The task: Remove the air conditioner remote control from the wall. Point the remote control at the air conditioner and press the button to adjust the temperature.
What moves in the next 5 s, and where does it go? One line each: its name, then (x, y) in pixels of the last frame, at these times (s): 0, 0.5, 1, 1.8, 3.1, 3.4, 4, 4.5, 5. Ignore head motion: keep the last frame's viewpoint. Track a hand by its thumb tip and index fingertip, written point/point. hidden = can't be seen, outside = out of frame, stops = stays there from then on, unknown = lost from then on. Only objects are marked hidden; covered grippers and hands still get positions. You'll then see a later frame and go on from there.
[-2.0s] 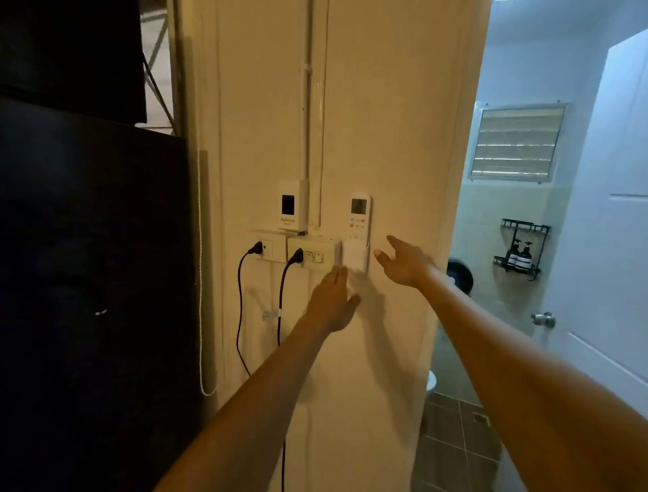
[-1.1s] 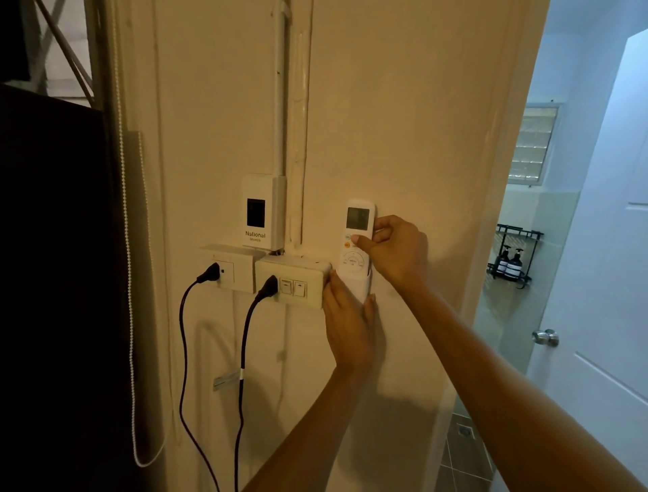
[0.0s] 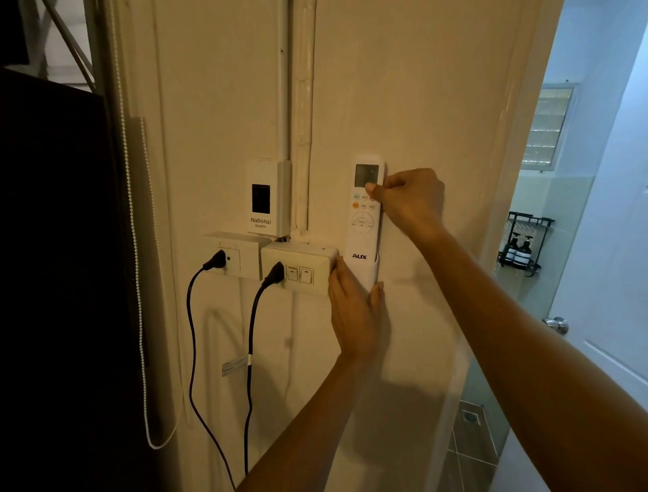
white AUX remote control: (363, 211) (369, 198) (382, 217) (373, 261) hidden hidden hidden hidden hidden
left hand: (379, 279)/(336, 254) (381, 282)/(334, 255) (375, 288)/(341, 253) (362, 254)/(366, 255) unknown
right hand: (366, 181)/(377, 194) (372, 168)/(384, 176) (388, 188)/(395, 194) (378, 229)/(382, 230) unknown

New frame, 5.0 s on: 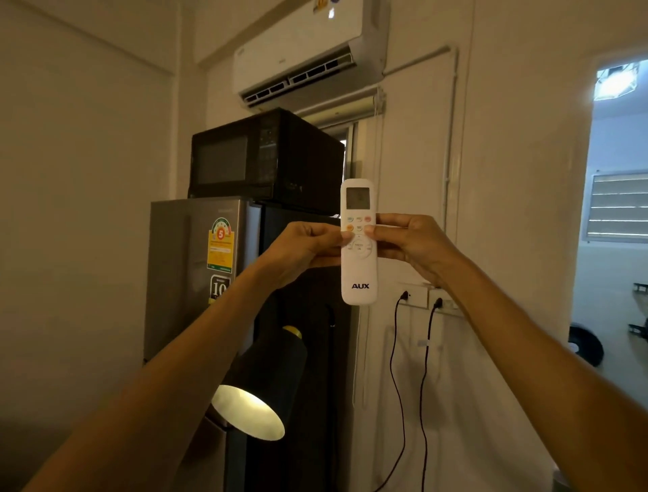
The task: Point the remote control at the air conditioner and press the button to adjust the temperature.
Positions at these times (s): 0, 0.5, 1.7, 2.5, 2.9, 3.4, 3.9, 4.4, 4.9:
white AUX remote control: (358, 241) (344, 240) (340, 198) stops
left hand: (345, 235)/(353, 236) (331, 232)/(339, 232) (327, 191)/(336, 192) stops
right hand: (368, 231)/(365, 218) (354, 228)/(350, 220) (349, 189)/(348, 178) stops

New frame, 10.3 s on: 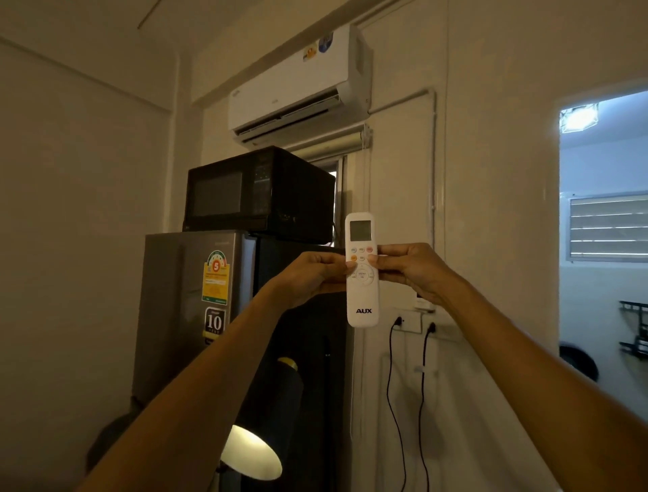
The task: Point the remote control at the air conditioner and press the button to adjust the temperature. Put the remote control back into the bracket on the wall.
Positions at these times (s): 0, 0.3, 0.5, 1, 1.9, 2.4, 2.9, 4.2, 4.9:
white AUX remote control: (361, 270) (398, 288) (425, 294) (482, 323) (491, 333) (493, 318) (494, 304) (479, 305) (479, 311)
left hand: (350, 266)/(357, 266) (389, 283)/(394, 284) (418, 290)/(423, 291) (476, 319)/(481, 318) (484, 330)/(488, 329) (474, 325)/(475, 323) (492, 341)/(467, 322) stops
right hand: (371, 261)/(367, 251) (407, 279)/(403, 270) (434, 287)/(431, 278) (494, 317)/(486, 307) (497, 328)/(496, 323) (499, 314)/(497, 309) (498, 301)/(497, 296) (480, 303)/(483, 298) (479, 309)/(486, 308)

